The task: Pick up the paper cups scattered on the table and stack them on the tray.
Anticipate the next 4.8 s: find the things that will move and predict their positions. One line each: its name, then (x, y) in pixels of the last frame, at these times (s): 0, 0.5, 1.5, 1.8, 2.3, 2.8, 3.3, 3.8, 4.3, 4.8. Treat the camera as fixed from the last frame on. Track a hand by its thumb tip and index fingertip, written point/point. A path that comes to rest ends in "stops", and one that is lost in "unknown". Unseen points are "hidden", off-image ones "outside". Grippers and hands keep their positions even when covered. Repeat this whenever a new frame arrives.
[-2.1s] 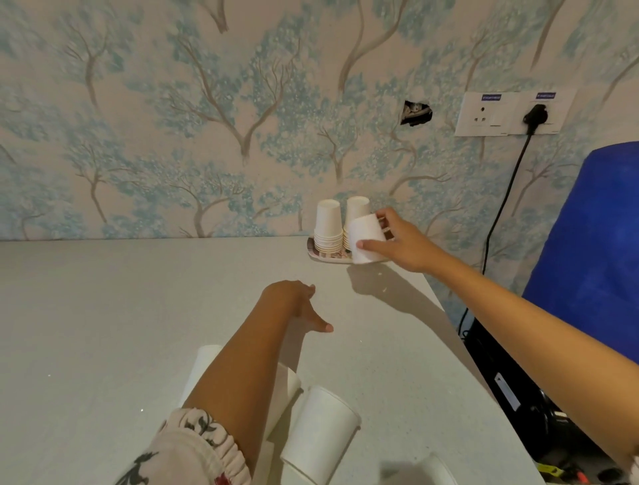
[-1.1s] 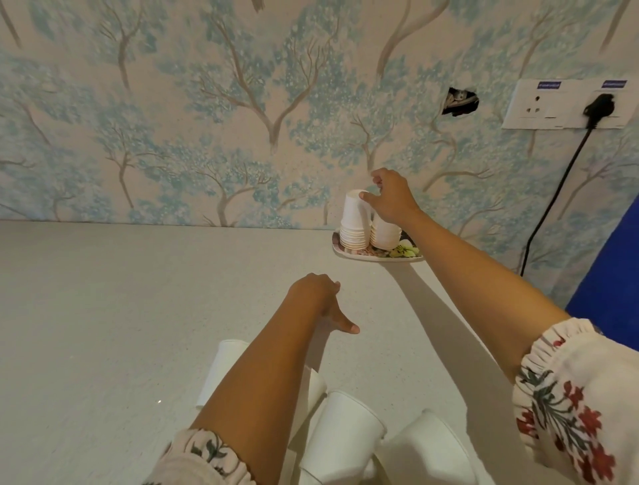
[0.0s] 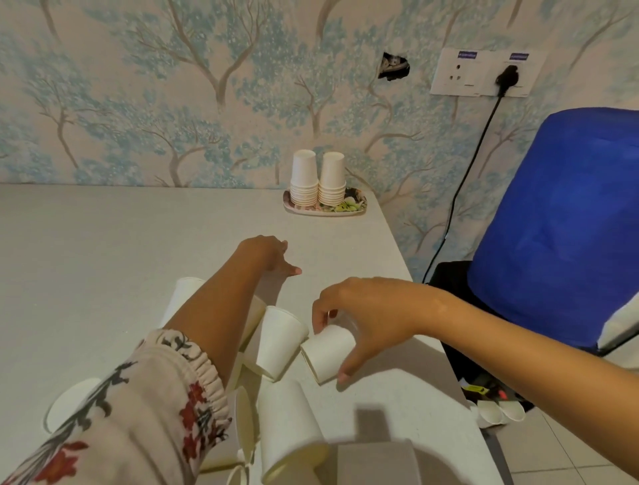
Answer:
white paper cup: (329, 353) (340, 304) (334, 142) (332, 164) stops
white paper cup: (275, 342) (275, 342) (275, 342) (275, 342) (275, 342) (280, 345) (292, 327) (304, 194) (304, 136) (303, 164)
right hand: (340, 382)/(320, 333) (339, 325)/(327, 289) (327, 142)/(350, 126) (334, 152)/(341, 143) (303, 200)/(303, 192) (278, 354)/(258, 319) (296, 339)/(266, 299) (292, 205)/(305, 174) (293, 141)/(315, 119) (303, 147)/(319, 135)

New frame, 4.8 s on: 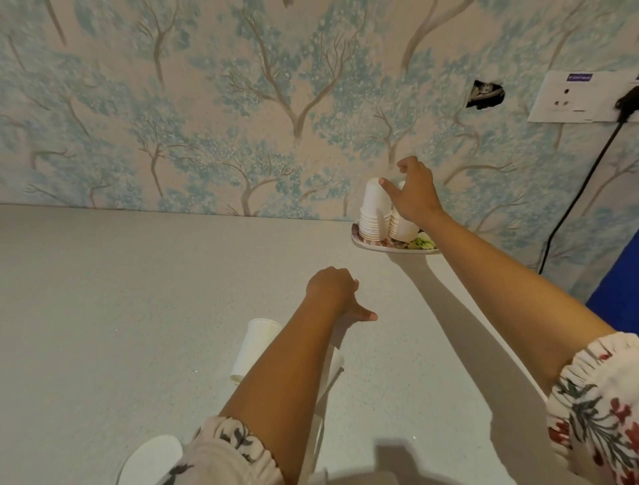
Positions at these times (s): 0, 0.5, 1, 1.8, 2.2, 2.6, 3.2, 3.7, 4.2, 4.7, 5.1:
white paper cup: (334, 365) (334, 365) (311, 369) (355, 282) (340, 292) (281, 274) (272, 290) (338, 312) (350, 282) (390, 257) (444, 204)
white paper cup: (255, 348) (255, 348) (255, 348) (330, 319) (333, 312) (275, 292) (267, 307) (338, 329) (354, 298) (398, 264) (454, 205)
white paper cup: hidden (285, 434) (285, 434) (285, 434) (285, 434) (295, 413) (332, 322) (343, 283) (351, 271) (384, 251) (436, 203)
left hand: (375, 314)/(352, 282) (344, 284)/(332, 277) (293, 323)/(243, 285) (344, 344)/(306, 250) (358, 329)/(326, 240) (298, 307)/(269, 260) (291, 324)/(259, 273) (363, 341)/(327, 244) (376, 310)/(344, 273) (402, 279)/(399, 259) (375, 326)/(353, 274)
right hand: (383, 180)/(400, 167) (377, 242)/(383, 227) (306, 347)/(323, 317) (379, 275)/(368, 266) (353, 294)/(334, 284) (296, 382)/(299, 346) (341, 310)/(345, 314) (374, 274)/(368, 285) (378, 269)/(383, 254) (411, 245)/(387, 253) (446, 191)/(459, 203)

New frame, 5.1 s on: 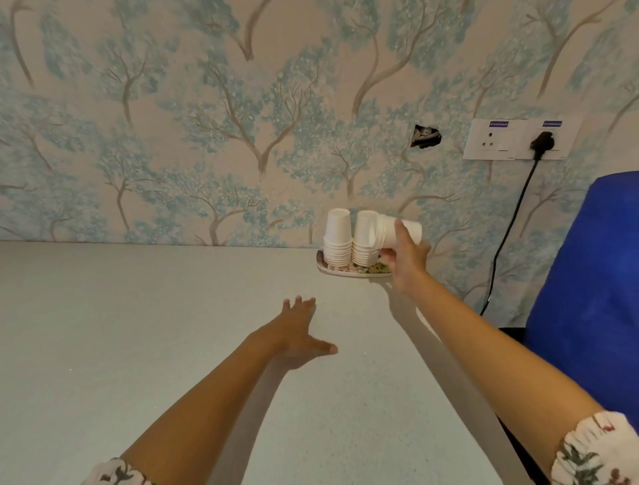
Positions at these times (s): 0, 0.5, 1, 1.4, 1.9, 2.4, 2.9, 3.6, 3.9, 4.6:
white paper cup: (393, 232) (371, 207) hidden hidden hidden hidden hidden hidden hidden hidden
white paper cup: (401, 233) (373, 202) (367, 221) stops
white paper cup: (385, 231) (367, 212) hidden hidden hidden hidden hidden hidden hidden hidden
white paper cup: outside outside outside outside outside outside outside (294, 422) (304, 390) (329, 313)
white paper cup: outside outside outside outside outside outside (345, 484) (329, 387) (332, 364) (324, 303)
left hand: (335, 348)/(315, 299) (327, 351)/(316, 307) (326, 353)/(313, 309) (325, 385)/(307, 356) (314, 445)/(299, 386) outside/(287, 466) outside/(281, 466) outside/(293, 358) (324, 453)/(301, 325) (354, 340)/(331, 282)
right hand: (393, 220)/(407, 230) (364, 208)/(383, 191) (369, 211)/(380, 203) (356, 253)/(362, 241) (310, 394)/(310, 343) outside outside/(323, 462) (367, 382)/(348, 368) (354, 375)/(353, 330) (350, 293)/(330, 321)

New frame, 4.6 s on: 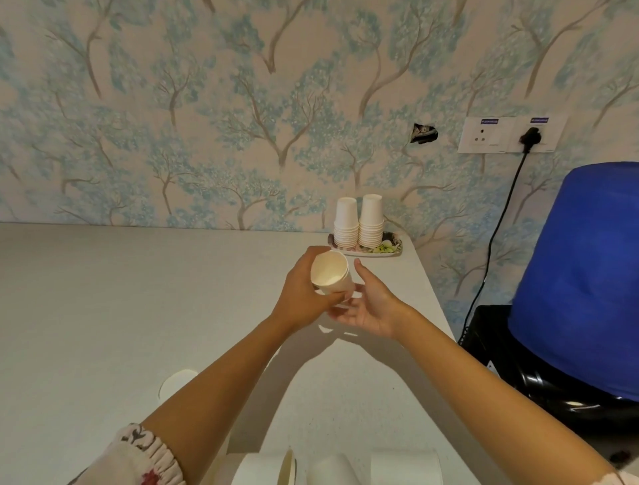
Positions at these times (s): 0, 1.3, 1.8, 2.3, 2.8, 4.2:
white paper cup: (334, 279) (346, 210) stops
white paper cup: (178, 385) (178, 385) (178, 385) (178, 385) (178, 385) (205, 337)
left hand: (350, 293)/(334, 250) (325, 332)/(310, 285) (324, 337)/(309, 296) (324, 365)/(307, 347) (275, 399)/(258, 352) (225, 341)/(204, 328)
right hand: (349, 261)/(334, 283) (344, 195)/(353, 188) (348, 204)/(353, 196) (318, 260)/(321, 253) (268, 435)/(266, 405) (259, 471)/(237, 446)

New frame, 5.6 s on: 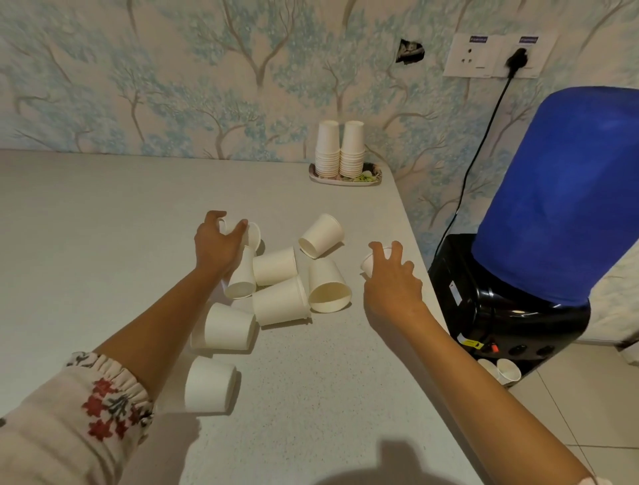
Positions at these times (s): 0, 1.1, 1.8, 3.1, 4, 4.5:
white paper cup: (375, 263) (351, 211) (364, 160) (344, 130) hidden hidden
white paper cup: (243, 236) (274, 188) (285, 187) (283, 187) (345, 129) (345, 129)
left hand: (247, 218)/(226, 213) (275, 183)/(255, 186) (278, 182)/(277, 188) (279, 181)/(278, 185) (275, 179)/(276, 186) (285, 190)/(285, 194)
right hand: (369, 281)/(373, 243) (341, 217)/(366, 202) (373, 156)/(380, 164) (279, 205)/(274, 183) (346, 118)/(362, 102) (328, 185)/(325, 167)

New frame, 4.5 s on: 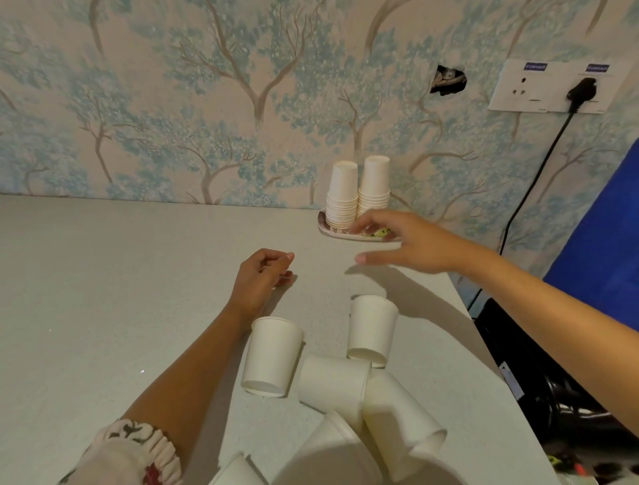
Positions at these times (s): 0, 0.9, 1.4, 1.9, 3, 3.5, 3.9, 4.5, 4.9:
white paper cup: (372, 329) (352, 342) (371, 223) (356, 143) (338, 173) hidden hidden hidden hidden
white paper cup: (273, 356) (273, 354) (296, 267) (307, 261) (310, 219) (345, 142) (345, 173) stops
left hand: (291, 257)/(290, 260) (293, 354)/(265, 328) (312, 259)/(278, 241) (318, 262)/(295, 247) (292, 244)/(294, 240) (297, 247)/(296, 237) (306, 253)/(310, 251) (332, 286)/(311, 281) (343, 350)/(323, 317)
right hand: (358, 258)/(350, 230) (363, 346)/(334, 308) (357, 232)/(379, 201) (345, 149)/(370, 122) (309, 227)/(310, 201) (336, 138)/(354, 122) (350, 150)/(363, 141) (346, 218)/(350, 212) (355, 364)/(362, 317)

